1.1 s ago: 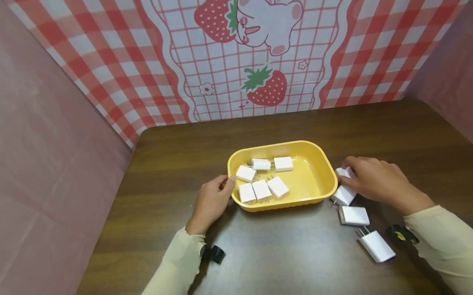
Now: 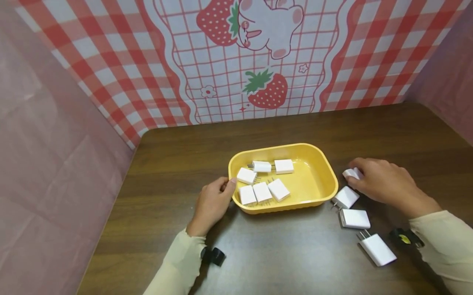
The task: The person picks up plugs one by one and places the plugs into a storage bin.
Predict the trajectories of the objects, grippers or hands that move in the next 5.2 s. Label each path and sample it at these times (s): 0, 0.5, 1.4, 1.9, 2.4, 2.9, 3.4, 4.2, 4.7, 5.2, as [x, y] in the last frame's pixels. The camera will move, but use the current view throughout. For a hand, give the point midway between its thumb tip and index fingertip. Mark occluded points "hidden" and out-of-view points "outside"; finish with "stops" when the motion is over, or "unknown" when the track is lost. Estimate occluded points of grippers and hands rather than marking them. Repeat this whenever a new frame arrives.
white charger plug: [353, 175] [357, 169] [344, 157] [324, 158] [307, 161] [301, 164] [300, 163] [302, 167] stops
right hand: [350, 175] [354, 168] [343, 155] [325, 157] [309, 160] [303, 163] [301, 161] [311, 159] [338, 166] [352, 187]

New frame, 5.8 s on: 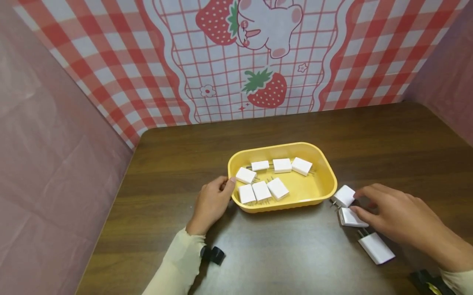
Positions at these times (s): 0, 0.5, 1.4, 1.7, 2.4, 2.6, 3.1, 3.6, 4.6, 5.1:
white charger plug: [353, 217] [352, 217] [354, 217] [357, 214] [365, 199] [365, 195] [357, 186] [349, 180] [311, 169] [297, 173]
right hand: [354, 205] [350, 214] [349, 219] [354, 215] [365, 203] [367, 200] [361, 191] [353, 184] [313, 173] [297, 176]

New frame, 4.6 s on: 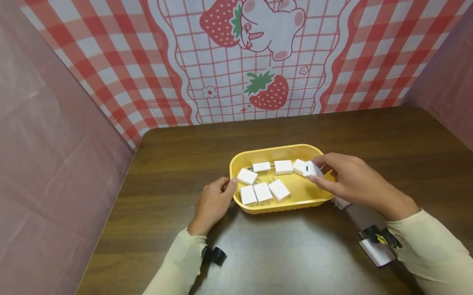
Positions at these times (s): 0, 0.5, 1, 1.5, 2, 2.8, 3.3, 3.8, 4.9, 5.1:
white charger plug: [313, 170] [298, 174] [293, 174] [290, 179] stops
white charger plug: [378, 252] [378, 252] [378, 252] [378, 252] [378, 252] [378, 252] [374, 250] [374, 245] [371, 243] [369, 241]
right hand: [315, 174] [298, 177] [292, 176] [293, 174] [308, 171] [356, 206] [360, 230] [361, 242] stops

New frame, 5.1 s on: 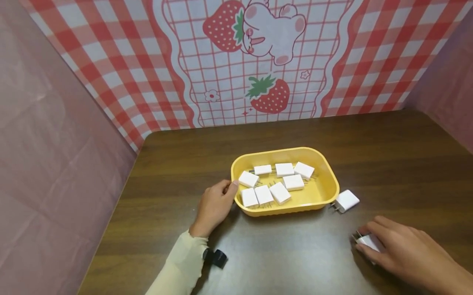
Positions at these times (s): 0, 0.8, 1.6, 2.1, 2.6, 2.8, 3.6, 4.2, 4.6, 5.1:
white charger plug: [370, 244] [364, 226] [355, 192] [322, 174] [294, 172] [284, 172] [277, 177] stops
right hand: [360, 244] [358, 225] [351, 192] [317, 178] [290, 176] [283, 175] [281, 173] [315, 167] [337, 170] [359, 183]

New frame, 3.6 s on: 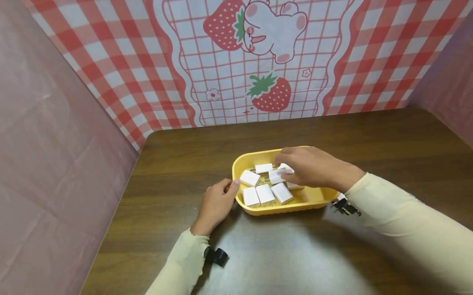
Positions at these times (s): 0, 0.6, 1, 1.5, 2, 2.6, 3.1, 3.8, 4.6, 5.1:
white charger plug: [341, 197] [341, 197] [341, 197] [341, 197] [350, 199] [352, 201] [361, 204] [369, 197] [349, 170] [321, 160]
right hand: [283, 172] [316, 166] [339, 169] [361, 182] [352, 198] [350, 201] [358, 205] [366, 197] [347, 172] [317, 165]

